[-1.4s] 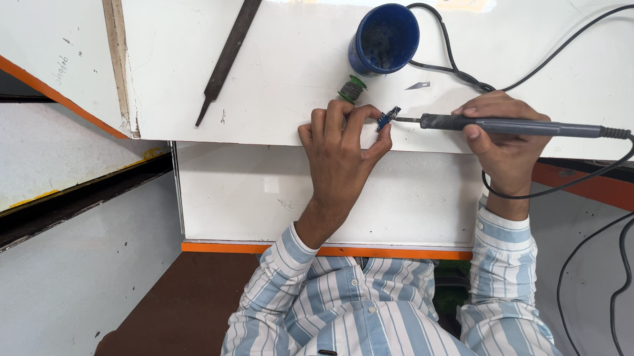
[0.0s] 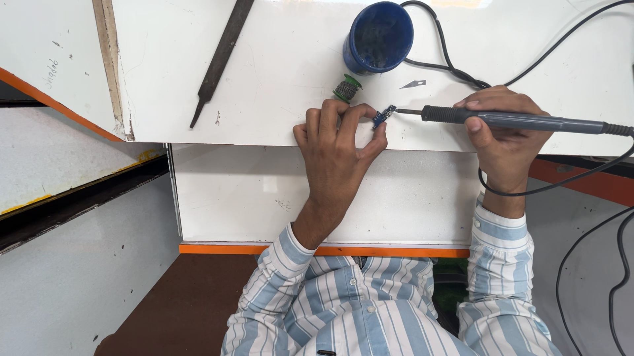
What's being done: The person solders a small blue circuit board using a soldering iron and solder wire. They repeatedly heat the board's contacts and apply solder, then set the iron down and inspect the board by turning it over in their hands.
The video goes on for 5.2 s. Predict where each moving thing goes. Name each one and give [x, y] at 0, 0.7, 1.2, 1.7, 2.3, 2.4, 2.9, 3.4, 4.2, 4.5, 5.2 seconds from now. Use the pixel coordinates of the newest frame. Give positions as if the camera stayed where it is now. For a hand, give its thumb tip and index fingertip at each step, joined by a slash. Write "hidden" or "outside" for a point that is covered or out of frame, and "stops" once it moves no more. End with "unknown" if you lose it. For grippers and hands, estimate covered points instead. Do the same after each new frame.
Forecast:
small blue circuit board: [384, 116] [384, 115] [382, 130] [383, 125] [392, 102] stops
grey corded soldering iron: [510, 120] [512, 119] [554, 105] [589, 80] [513, 118] [510, 115] [504, 115] [502, 117] stops
left hand: [385, 129]/[368, 118] [387, 130]/[370, 116] [379, 144]/[370, 123] [377, 140]/[369, 121] [388, 119]/[377, 102] stops
right hand: [468, 117]/[477, 111] [470, 114]/[480, 110] [532, 106]/[537, 87] [576, 89]/[602, 71] [486, 111]/[492, 104] [484, 108]/[491, 102] [477, 107]/[484, 102] stops

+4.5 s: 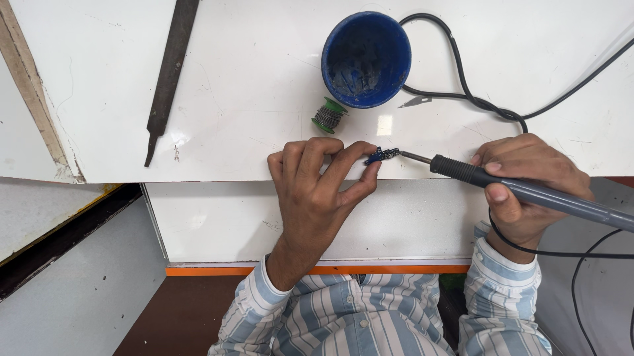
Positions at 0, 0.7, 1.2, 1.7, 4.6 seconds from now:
small blue circuit board: [381, 155] [382, 154] [382, 154] [382, 155] [352, 188]
left hand: [379, 171]/[364, 152] [379, 171]/[363, 151] [379, 169]/[363, 151] [379, 171]/[363, 151] [310, 188]/[303, 186]

